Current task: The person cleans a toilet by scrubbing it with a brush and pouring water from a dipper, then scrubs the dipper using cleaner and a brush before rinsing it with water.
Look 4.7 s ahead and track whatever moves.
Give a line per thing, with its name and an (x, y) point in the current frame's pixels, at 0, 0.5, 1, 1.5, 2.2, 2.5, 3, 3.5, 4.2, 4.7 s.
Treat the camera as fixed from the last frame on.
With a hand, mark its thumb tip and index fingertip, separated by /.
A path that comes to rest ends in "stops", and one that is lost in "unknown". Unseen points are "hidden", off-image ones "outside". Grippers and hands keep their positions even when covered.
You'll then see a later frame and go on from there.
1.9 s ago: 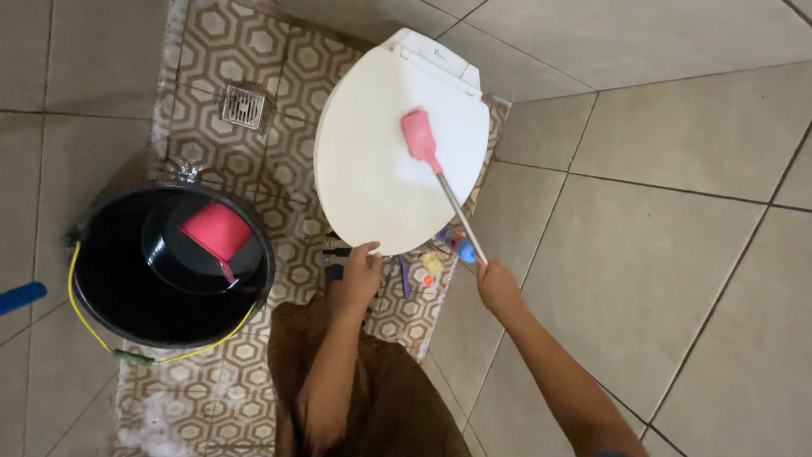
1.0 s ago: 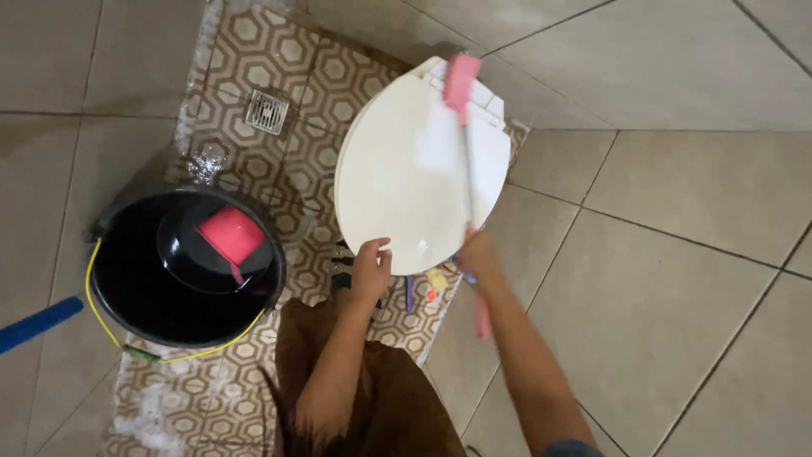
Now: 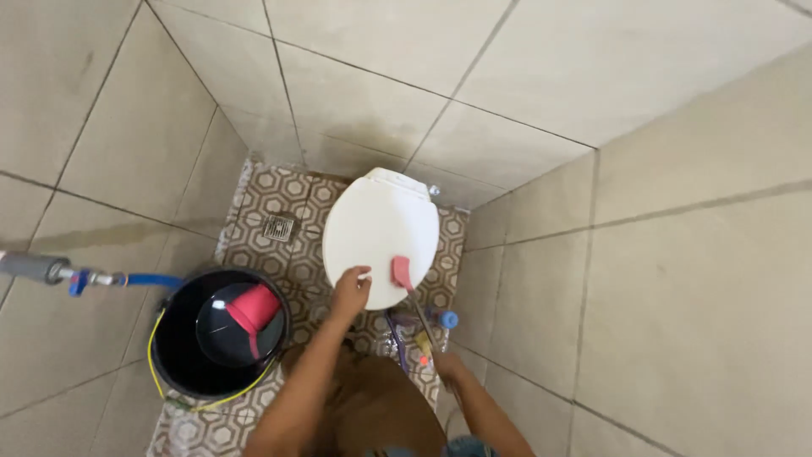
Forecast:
pink long-handled toilet brush: (417, 308) (444, 324) (456, 323) (445, 270) (438, 210) (447, 216) (432, 216) (387, 265) (469, 294) (452, 282)
left hand: (369, 278)/(368, 269) (391, 303)/(390, 290) (401, 319)/(401, 304) (392, 276)/(392, 266) (362, 274)/(364, 265) (360, 282)/(362, 276) (322, 353)/(307, 349) outside outside/(357, 452) (404, 379)/(405, 378)
right hand: (426, 337)/(428, 362) (438, 344)/(436, 356) (462, 361)/(456, 353) (446, 312)/(449, 316) (444, 272)/(446, 274) (441, 279)/(444, 284) (430, 287)/(430, 299) (407, 322)/(417, 332) (476, 364)/(477, 363) (473, 342)/(471, 340)

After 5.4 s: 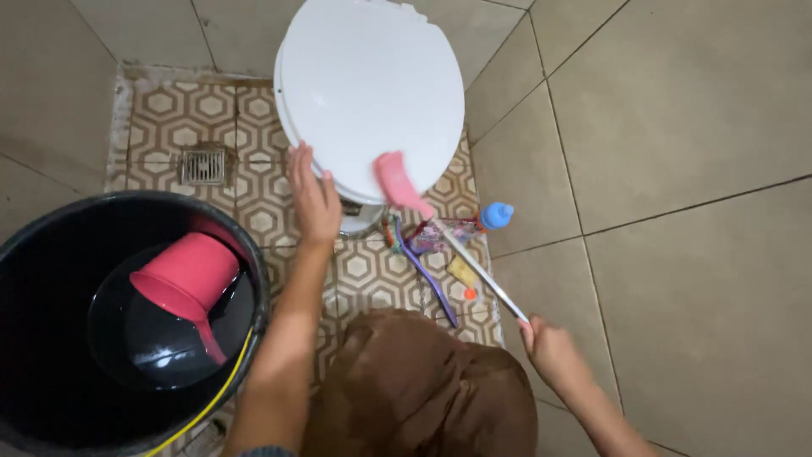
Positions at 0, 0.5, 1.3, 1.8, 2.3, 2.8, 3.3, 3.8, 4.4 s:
pink long-handled toilet brush: (459, 249) (383, 261) (335, 200) (308, 215) (359, 168) (439, 184) (439, 178) (422, 170) (395, 193)
pink plastic water dipper: (187, 277) (187, 277) (167, 293) (201, 296) (93, 307) (118, 99) (135, 47) outside (156, 50)
left hand: (327, 170)/(309, 145) (193, 279)/(163, 264) (170, 333)/(165, 333) (213, 327)/(205, 319) (108, 354)/(103, 354) (146, 167)/(151, 174) (186, 95)/(192, 102) (222, 22)/(233, 37) (191, 121)/(199, 132)
right hand: (531, 313)/(539, 324) (452, 321)/(467, 330) (409, 283)/(418, 302) (388, 288)/(398, 308) (409, 264)/(405, 283) (419, 238)/(414, 238) (421, 240)/(414, 234) (414, 241)/(410, 235) (410, 252)/(402, 231)

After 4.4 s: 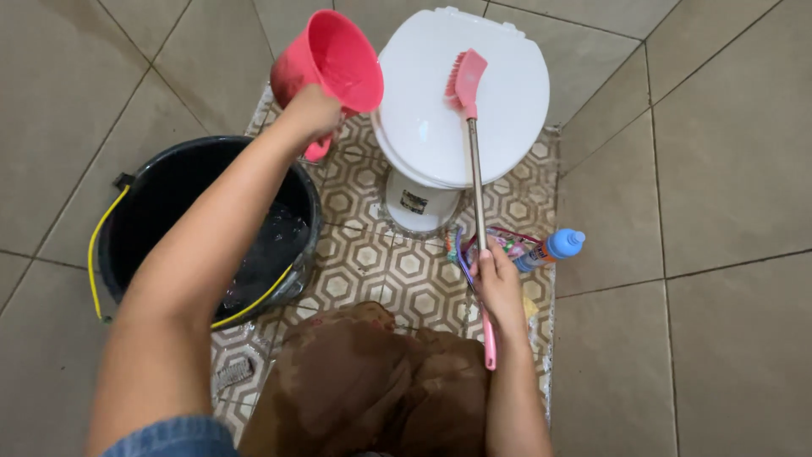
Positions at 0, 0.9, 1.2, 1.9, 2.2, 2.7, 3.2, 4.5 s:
pink long-handled toilet brush: (478, 197) (479, 325) (426, 337) (389, 348) (400, 335) (409, 342) (409, 349) (439, 305)
pink plastic water dipper: (330, 66) (336, 173) (314, 233) (324, 275) (336, 265) (336, 240) (332, 245) (306, 213)
left hand: (338, 115)/(340, 122) (316, 234)/(314, 230) (311, 282)/(312, 285) (371, 286)/(369, 283) (383, 296)/(375, 287) (356, 272)/(348, 265) (350, 289)/(341, 282) (297, 266)/(295, 267)
right hand: (482, 252)/(477, 234) (487, 399)/(481, 383) (461, 389)/(462, 377) (446, 350)/(445, 354) (461, 348)/(456, 352) (459, 358)/(443, 365) (462, 380)/(462, 366) (427, 325)/(423, 327)

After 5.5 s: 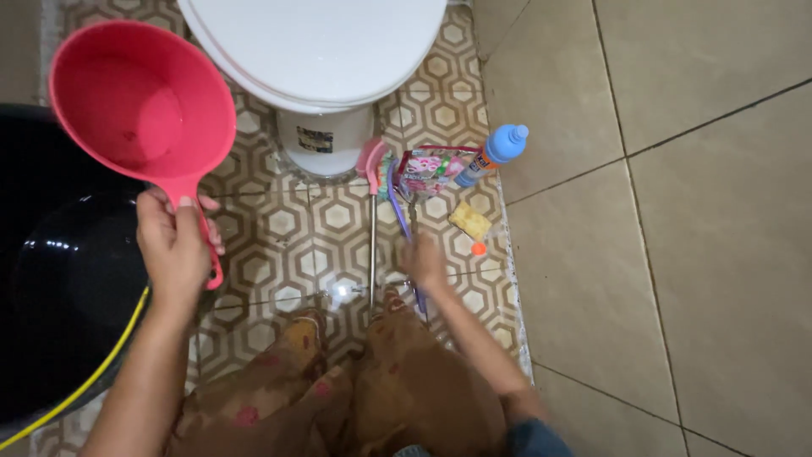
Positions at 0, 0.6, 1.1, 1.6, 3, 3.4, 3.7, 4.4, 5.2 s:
pink plastic water dipper: (142, 102) (121, 101) (112, 111) (125, 110) (195, 116) (214, 113) (226, 119) (216, 121) (221, 125)
purple scrub brush: (402, 222) (402, 222) (402, 222) (402, 222) (402, 222) (402, 222) (402, 222) (461, 243) (475, 205)
pink printed detergent pouch: (435, 171) (431, 159) (401, 106) (360, 32) stops
left hand: (187, 198)/(180, 197) (185, 193)/(182, 190) (187, 204)/(183, 199) (201, 208)/(194, 201) (214, 208)/(201, 202) (232, 212)/(223, 209) (236, 221)/(230, 215) (237, 223)/(230, 212) (244, 225)/(237, 215)
right hand: (404, 252)/(413, 240) (461, 138)/(462, 140) unknown

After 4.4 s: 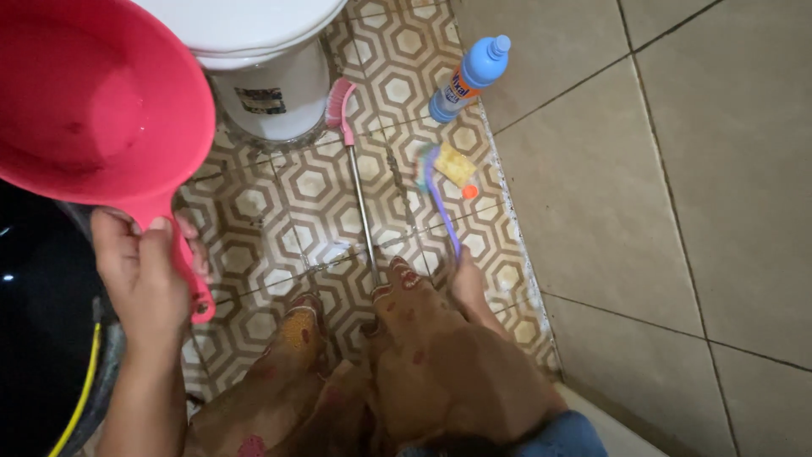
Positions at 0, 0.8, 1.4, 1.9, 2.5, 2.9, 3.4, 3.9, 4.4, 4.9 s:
pink plastic water dipper: (95, 99) (104, 103) (111, 109) (110, 109) (105, 114) (107, 109) (110, 101) (79, 98) (38, 98) (38, 95)
purple scrub brush: (439, 201) (451, 155) (452, 193) (438, 180) (478, 155) (455, 151) (419, 143) (417, 182) (417, 182) (427, 170)
yellow sponge: (454, 164) (454, 164) (454, 164) (454, 164) (454, 164) (454, 164) (454, 164) (449, 167) outside outside
left hand: (160, 222)/(148, 210) (170, 222)/(158, 212) (172, 211)/(164, 205) (178, 214)/(167, 209) (176, 220)/(167, 214) (176, 223)/(166, 220) (171, 216)/(163, 211) (154, 214)/(147, 210) (141, 210)/(134, 212) (137, 215)/(131, 209)
right hand: (451, 256)/(459, 245) (481, 224)/(488, 216) (474, 233)/(478, 219) (466, 227)/(472, 204) (499, 210)/(505, 194) (482, 191)/(483, 177) (443, 185)/(449, 169) (462, 178)/(466, 172) (448, 19)/(455, 1) (426, 159)/(434, 152)

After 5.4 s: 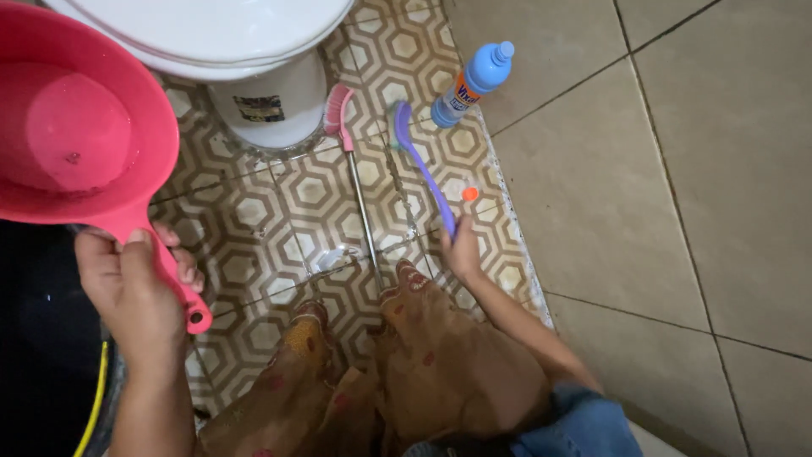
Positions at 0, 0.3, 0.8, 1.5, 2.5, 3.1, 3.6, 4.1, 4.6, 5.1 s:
pink long-handled toilet brush: (358, 193) (358, 193) (358, 193) (372, 201) (356, 199) (357, 210) (360, 218) stops
pink plastic water dipper: (70, 117) (56, 116) (81, 111) (73, 118) (40, 287) outside (22, 236) (317, 221) (319, 239) (325, 251)
purple scrub brush: (425, 174) (450, 189) (395, 143) (417, 167) stops
left hand: (141, 233)/(133, 229) (140, 232)/(129, 224) (145, 227)/(137, 222) (136, 218)/(149, 224) (49, 340)/(74, 339) outside (33, 389)/outside (273, 290)/(295, 233) (286, 300)/(288, 257) (295, 301)/(274, 265)
right hand: (445, 232)/(457, 225) (467, 239)/(464, 247) (421, 195)/(428, 179) (394, 246)/(401, 235) (402, 238)/(407, 234) (395, 263)/(399, 248) (339, 232)/(352, 167) (342, 227)/(341, 203) (365, 246)/(361, 238) (492, 294)/(473, 297)

